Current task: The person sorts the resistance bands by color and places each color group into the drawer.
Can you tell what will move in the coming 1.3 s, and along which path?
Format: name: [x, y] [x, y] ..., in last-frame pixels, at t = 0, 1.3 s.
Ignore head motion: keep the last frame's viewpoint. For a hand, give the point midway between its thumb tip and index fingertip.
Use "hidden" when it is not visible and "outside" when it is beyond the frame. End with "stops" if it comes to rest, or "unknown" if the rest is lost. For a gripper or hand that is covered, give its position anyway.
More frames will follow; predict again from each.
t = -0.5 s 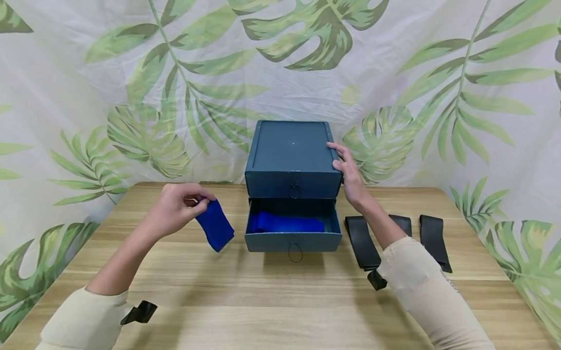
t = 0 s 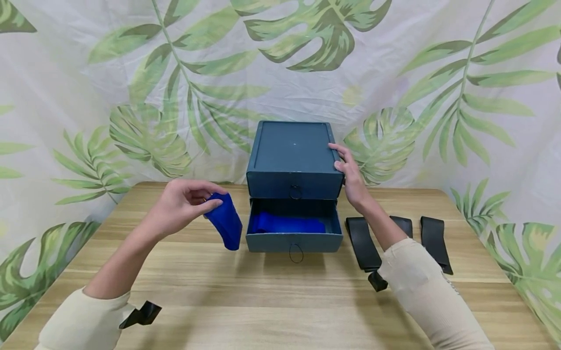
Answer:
blue resistance band: [226, 221] [294, 199]
left hand: [210, 200] [281, 175]

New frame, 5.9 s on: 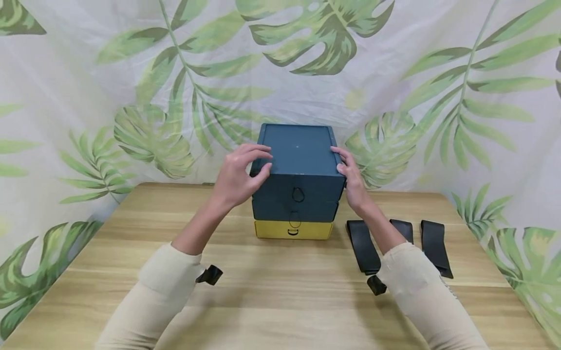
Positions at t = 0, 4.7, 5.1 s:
right hand: [319, 156] [276, 254] [276, 259]

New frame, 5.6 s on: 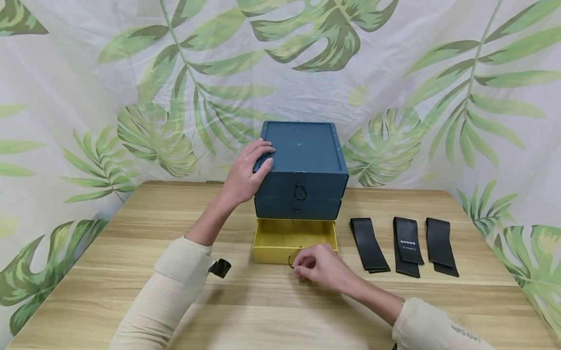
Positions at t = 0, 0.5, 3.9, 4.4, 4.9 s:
black resistance band: [368, 244] [368, 244] hidden [367, 229] [359, 228]

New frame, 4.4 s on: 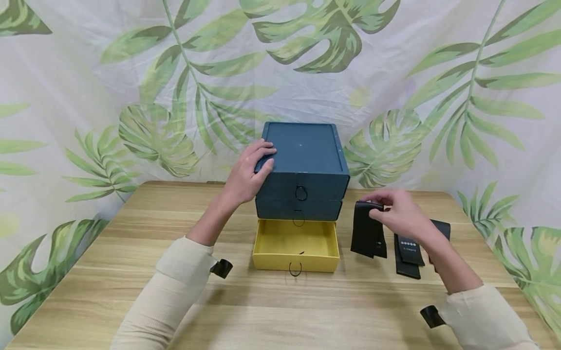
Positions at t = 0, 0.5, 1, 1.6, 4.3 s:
black resistance band: [368, 229] [361, 229] [342, 224] [295, 220] [299, 245]
right hand: [349, 206] [346, 200] [333, 194] [294, 193] [301, 238]

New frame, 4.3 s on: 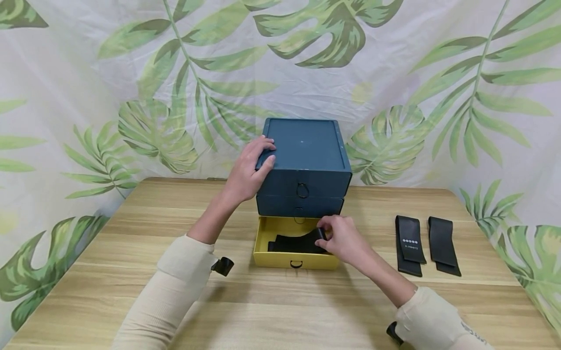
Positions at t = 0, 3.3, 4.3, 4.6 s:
black resistance band with white print: [409, 243] [385, 228] [359, 223] [356, 223]
right hand: [302, 235] [373, 205] [351, 198] [349, 196]

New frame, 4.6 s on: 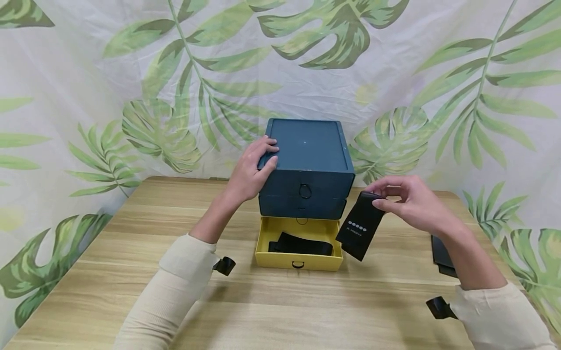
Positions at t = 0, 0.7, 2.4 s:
black resistance band with white print: [360, 226] [348, 221] [280, 227]
right hand: [352, 197] [341, 189] [267, 217]

